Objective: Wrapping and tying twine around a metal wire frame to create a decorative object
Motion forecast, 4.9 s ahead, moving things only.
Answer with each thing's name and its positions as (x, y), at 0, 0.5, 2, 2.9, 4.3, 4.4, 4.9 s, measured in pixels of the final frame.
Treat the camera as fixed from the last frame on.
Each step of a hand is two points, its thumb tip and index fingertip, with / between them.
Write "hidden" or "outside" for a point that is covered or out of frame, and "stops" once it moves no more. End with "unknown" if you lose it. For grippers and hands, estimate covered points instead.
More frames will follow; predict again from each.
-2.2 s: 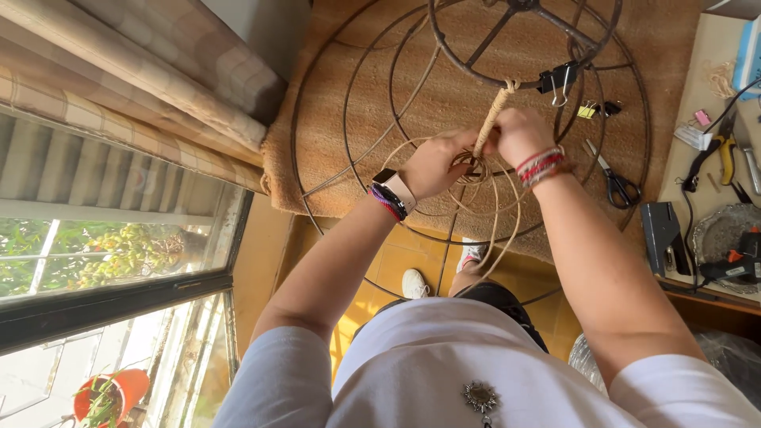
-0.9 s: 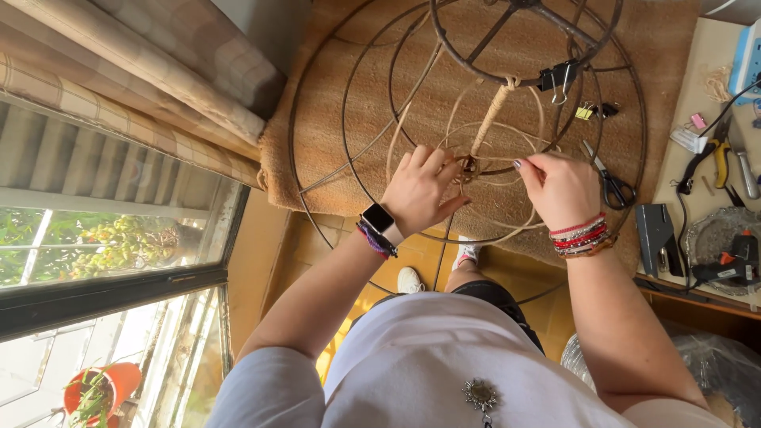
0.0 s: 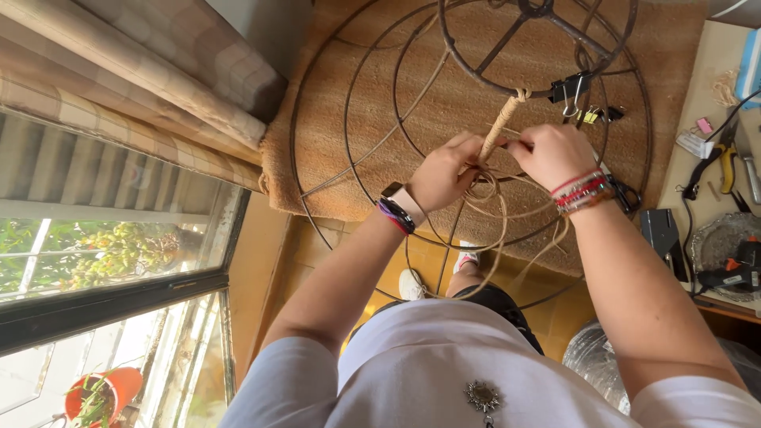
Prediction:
large black binder clip: (570, 89) (570, 89) (570, 89) (570, 89) (499, 153) (495, 155) (480, 158)
left hand: (483, 173)/(495, 141) (491, 244)/(480, 245) (506, 261)/(502, 259) (468, 164)/(483, 150) (468, 165)/(467, 160) stops
right hand: (514, 145)/(518, 155) (516, 172)/(517, 165) (494, 228)/(480, 204) (489, 135)/(491, 141) (510, 159)/(500, 142) (510, 155)/(499, 139) (497, 163)/(493, 148)

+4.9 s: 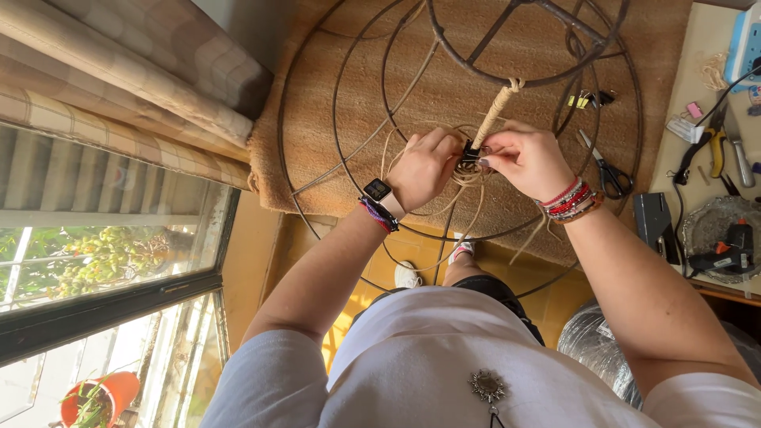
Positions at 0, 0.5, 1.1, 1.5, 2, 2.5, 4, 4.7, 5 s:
left hand: (458, 159)/(459, 154) (409, 147)/(404, 117) (378, 291)/(369, 293) (404, 170)/(436, 179) (395, 211)/(406, 230) (395, 189)/(395, 179) (444, 131)/(438, 131) (440, 211)/(456, 230) (458, 271)/(459, 267)
right hand: (489, 159)/(484, 143) (528, 201)/(526, 195) (534, 218)/(531, 205) (508, 174)/(501, 166) (552, 216)/(539, 225) (553, 204)/(548, 191) (535, 161)/(533, 145) (481, 208)/(481, 191) (455, 235)/(441, 229)

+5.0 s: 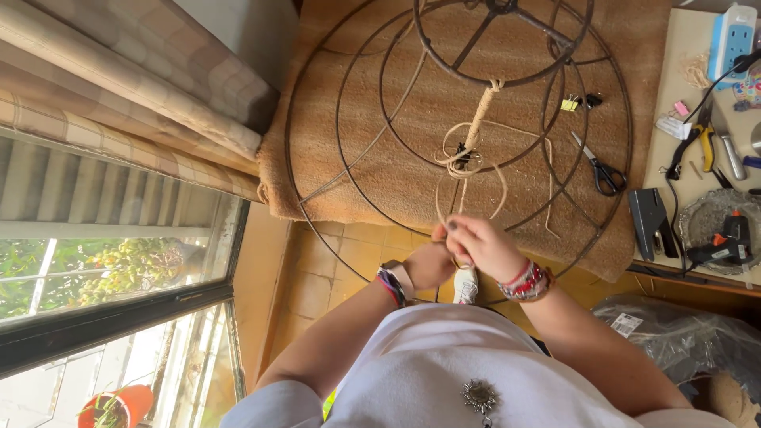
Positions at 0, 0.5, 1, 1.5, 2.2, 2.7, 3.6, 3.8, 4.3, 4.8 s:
left hand: (456, 265)/(458, 262) (437, 225)/(462, 215) (438, 275)/(457, 271) (431, 202)/(434, 197) (435, 162)/(447, 164) (443, 175)/(452, 174) (447, 191)/(450, 191) (444, 191)/(464, 192) (465, 270)/(458, 278) (462, 256)/(476, 269)
right hand: (450, 229)/(438, 224) (452, 282)/(451, 294) (451, 247)/(427, 247) (486, 214)/(482, 207) (485, 140)/(477, 138) (483, 176)/(482, 157) (505, 182)/(500, 179) (479, 231)/(473, 246) (486, 223)/(468, 232) (467, 281)/(448, 284)

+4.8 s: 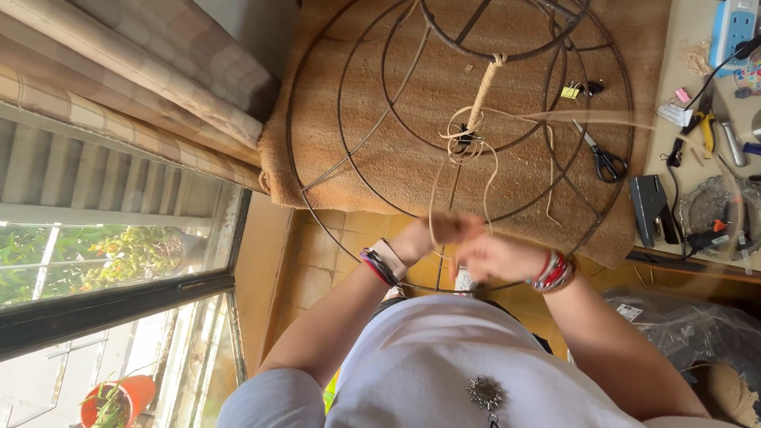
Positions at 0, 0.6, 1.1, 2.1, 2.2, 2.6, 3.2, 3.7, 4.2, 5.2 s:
left hand: (463, 239)/(477, 251) (439, 237)/(444, 252) (457, 168)/(451, 166) (367, 172)/(379, 199) (406, 166)/(417, 195) (459, 254)/(466, 252) (445, 190)/(461, 216) (442, 252)/(440, 267) (442, 180)/(441, 185) (435, 164)/(438, 167)
right hand: (468, 263)/(449, 266) (474, 228)/(465, 215) (504, 161)/(501, 154) (525, 160)/(514, 167) (526, 163)/(522, 163) (464, 208)/(453, 211) (463, 248)/(454, 255) (481, 194)/(451, 191) (477, 217)/(470, 207) (480, 179)/(487, 163)

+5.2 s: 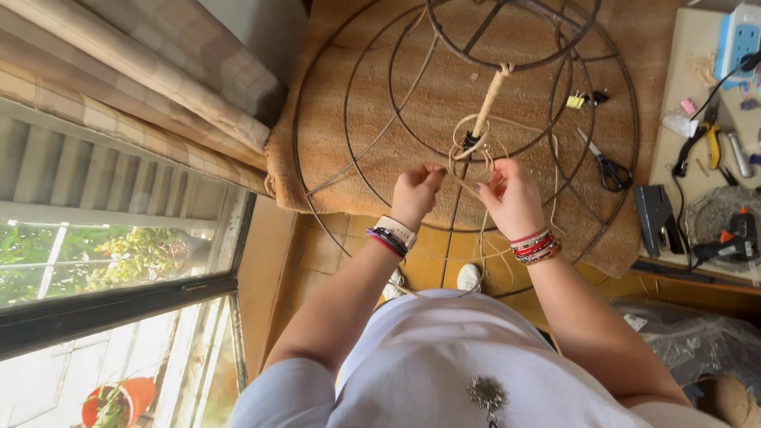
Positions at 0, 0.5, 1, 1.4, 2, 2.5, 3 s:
left hand: (441, 171)/(444, 174) (458, 232)/(455, 229) (460, 269)/(458, 284) (447, 246)/(457, 258) (450, 244)/(447, 250) (441, 177)/(446, 175) (475, 232)/(473, 235)
right hand: (485, 186)/(493, 170) (464, 197)/(458, 185) (460, 209)/(438, 213) (463, 210)/(441, 213) (459, 243)/(452, 255) (483, 199)/(466, 196) (479, 195)/(470, 184)

